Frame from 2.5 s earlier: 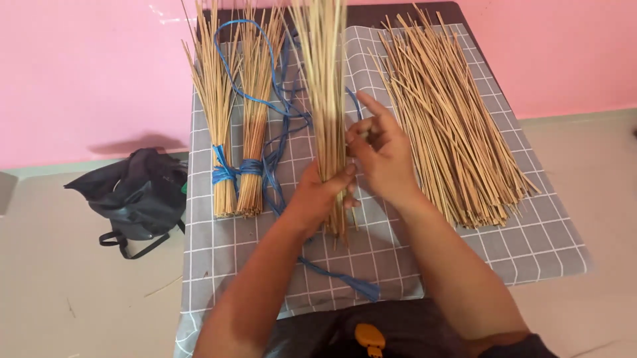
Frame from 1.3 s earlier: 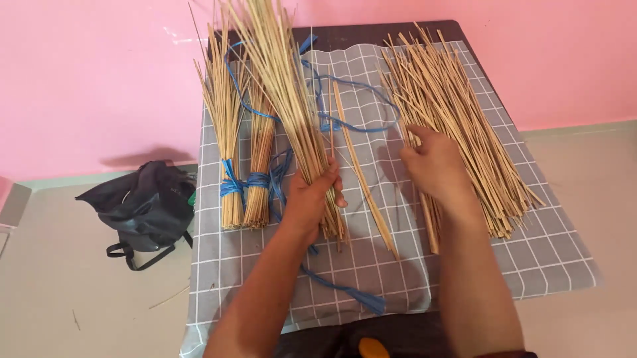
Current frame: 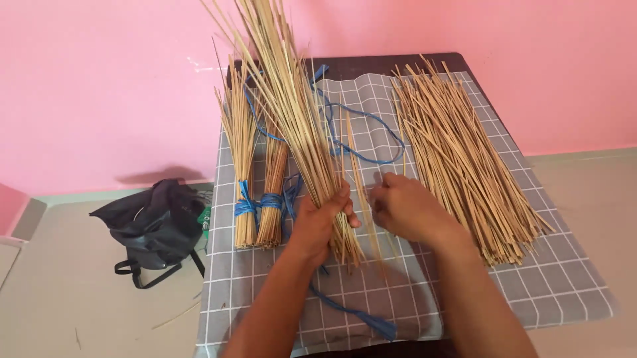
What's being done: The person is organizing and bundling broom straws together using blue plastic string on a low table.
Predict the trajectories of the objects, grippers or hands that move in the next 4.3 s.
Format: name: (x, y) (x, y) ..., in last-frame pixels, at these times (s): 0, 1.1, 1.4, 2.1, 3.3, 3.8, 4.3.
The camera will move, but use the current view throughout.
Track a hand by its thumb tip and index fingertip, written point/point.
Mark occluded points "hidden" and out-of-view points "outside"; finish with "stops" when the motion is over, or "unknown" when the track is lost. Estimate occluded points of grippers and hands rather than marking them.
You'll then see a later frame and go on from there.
large untied straw bundle: (299, 129) (333, 136) (327, 130) (298, 150) (296, 150) (301, 142) (300, 148)
small bunch of loose straws: (363, 204) (363, 204) (363, 204) (355, 187) (360, 189) (366, 174) (375, 202)
thin blue plastic string: (398, 144) (398, 144) (398, 144) (398, 144) (398, 144) (398, 144) (350, 138)
left hand: (345, 185)/(345, 192) (363, 204)/(365, 196) (360, 201)/(361, 196) (334, 187)/(332, 182) stops
right hand: (382, 214)/(378, 204) (408, 189)/(421, 190) (407, 194)/(420, 192) (357, 199)/(367, 195) (362, 198)/(361, 175) (372, 191)/(370, 162) (364, 193)/(351, 158)

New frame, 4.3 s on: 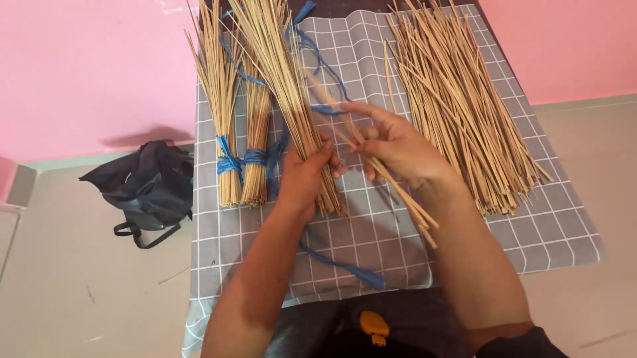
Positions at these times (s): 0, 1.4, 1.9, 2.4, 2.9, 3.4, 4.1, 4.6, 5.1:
large untied straw bundle: (289, 99) (292, 103) (293, 105) (294, 106) (290, 107) (282, 107) (273, 102) (244, 104) (327, 107)
small bunch of loose straws: (370, 157) (483, 95) (447, 112) (464, 135) (480, 142) (488, 132) (501, 102) (490, 94) (370, 120)
thin blue plastic string: (336, 80) (346, 66) (392, 64) (328, 114) (340, 121) (374, 111) (400, 66) (370, 140) (370, 140)
left hand: (328, 144)/(327, 140) (330, 149)/(328, 140) (331, 150)/(330, 141) (333, 150)/(331, 141) (326, 145)/(326, 129) (324, 143)/(321, 135) (315, 140)/(312, 128) (295, 133)/(288, 126) (350, 154)/(351, 153)
right hand: (359, 148)/(345, 109) (623, 94)/(567, 121) (449, 118)/(442, 127) (563, 83)/(503, 156) (586, 82)/(527, 158) outside/(594, 144) (628, 87)/(603, 108) (565, 93)/(544, 113) (367, 124)/(387, 71)

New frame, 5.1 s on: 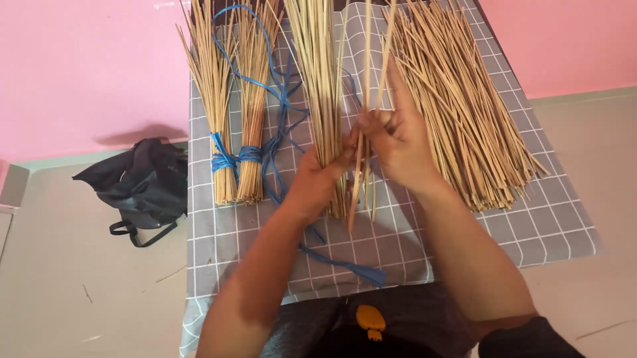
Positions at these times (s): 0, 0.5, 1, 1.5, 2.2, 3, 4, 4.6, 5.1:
large untied straw bundle: (322, 99) (327, 102) (335, 102) (299, 102) (294, 104) (308, 105) (298, 103) (335, 103) (337, 106)
single thin straw: (374, 191) (374, 191) (374, 191) (374, 191) (374, 191) (374, 191) (401, 178) (355, 111) hidden
left hand: (347, 147)/(348, 146) (368, 157)/(358, 146) (362, 162)/(359, 155) (336, 143)/(334, 139) (332, 141)/(331, 141) (336, 143)/(334, 143) (331, 140)/(328, 139) (354, 163)/(352, 157) (364, 167)/(363, 161)
right hand: (363, 116)/(384, 61) (353, 122)/(352, 125) (345, 129)/(350, 121) (397, 119)/(396, 114) (380, 147)/(381, 129) (390, 143)/(390, 125) (397, 149)/(395, 119) (363, 120)/(385, 101) (351, 132)/(377, 78)

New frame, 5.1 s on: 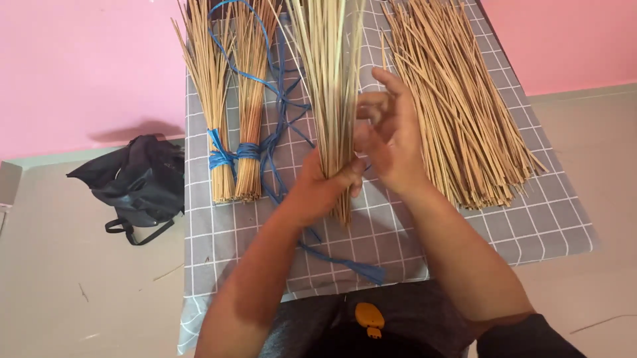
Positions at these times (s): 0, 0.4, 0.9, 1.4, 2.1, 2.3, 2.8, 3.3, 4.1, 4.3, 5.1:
large untied straw bundle: (333, 99) (406, 106) (466, 94) (416, 89) (477, 96) (450, 88) (441, 91) (426, 93) (387, 92) (389, 91) (424, 89)
left hand: (361, 162)/(360, 156) (372, 205)/(367, 149) (383, 172)/(371, 141) (383, 186)/(369, 143) (326, 153)/(329, 127) (327, 159)/(341, 121) (379, 184)/(357, 124) (378, 180)/(369, 158) (381, 195)/(380, 160) (377, 197)/(374, 156) (374, 164)/(360, 124)
right hand: (348, 126)/(374, 70) (342, 178)/(338, 121) (396, 114)/(411, 104) (337, 156)/(346, 149) (416, 121)/(429, 95) (365, 134)/(375, 123) (349, 153)/(358, 139) (340, 156)/(352, 124) (327, 160)/(339, 151) (326, 154)/(334, 150) (326, 163)/(341, 135)

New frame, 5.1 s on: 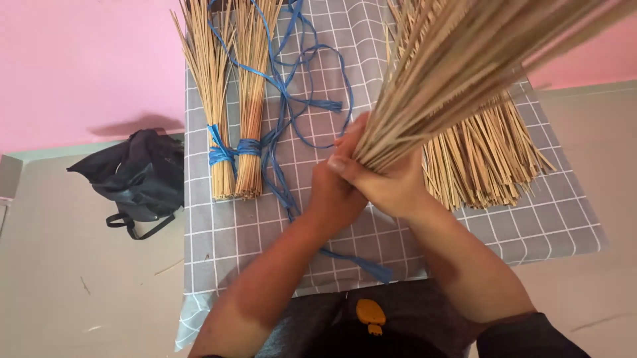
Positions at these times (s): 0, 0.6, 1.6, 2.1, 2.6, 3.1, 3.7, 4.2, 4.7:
large untied straw bundle: (433, 89) (434, 87) (434, 93) (441, 91) (406, 90) (426, 82) (401, 82) (275, 98) (280, 95)
blue plastic string with wide frayed end: (292, 212) (292, 212) (292, 212) (292, 212) (292, 212) (292, 212) (292, 212) (292, 212) (367, 186)
left hand: (379, 165)/(365, 124) (378, 172)/(374, 134) (377, 197)/(365, 114) (377, 182)/(375, 136) (378, 183)/(372, 172) (382, 180)/(374, 171) (374, 182)/(371, 173) (334, 135)/(337, 123) (334, 142)/(341, 127)
right hand: (331, 163)/(347, 135) (338, 153)/(350, 137) (348, 153)/(364, 112) (345, 157)/(364, 107) (344, 141)/(351, 97) (353, 130)/(360, 99) (331, 149)/(336, 127) (337, 262)/(343, 230) (420, 212)/(396, 207)

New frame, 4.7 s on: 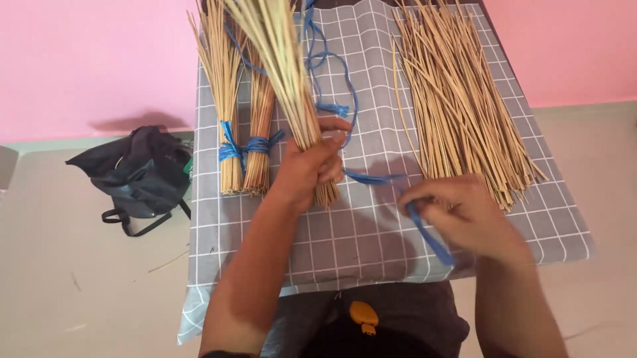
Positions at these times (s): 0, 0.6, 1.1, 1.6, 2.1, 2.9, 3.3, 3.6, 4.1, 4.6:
large untied straw bundle: (291, 94) (331, 99) (229, 90) (369, 108) (324, 100) (306, 88) (314, 90) (291, 92) (268, 93) (294, 93)
blue plastic string with wide frayed end: (373, 180) (397, 128) (415, 111) (380, 141) (421, 112) (397, 168) (388, 148) (493, 102) (568, 91) (418, 130)
left hand: (340, 141)/(347, 128) (356, 157)/(356, 151) (299, 123)/(292, 109) (371, 173)/(371, 167) (347, 152)/(341, 150) (339, 135)/(337, 137) (348, 143)/(341, 142) (329, 136)/(323, 134) (315, 126)/(314, 128) (338, 131)/(347, 132)
right hand: (421, 210)/(398, 205) (468, 71)/(461, 68) (543, 67)/(543, 51) (417, 95)/(408, 94) (612, 84)/(591, 75) (372, 146)/(362, 140) (383, 152)/(371, 149) (603, 77)/(599, 84) (564, 67)/(535, 68) (405, 104)/(386, 94)

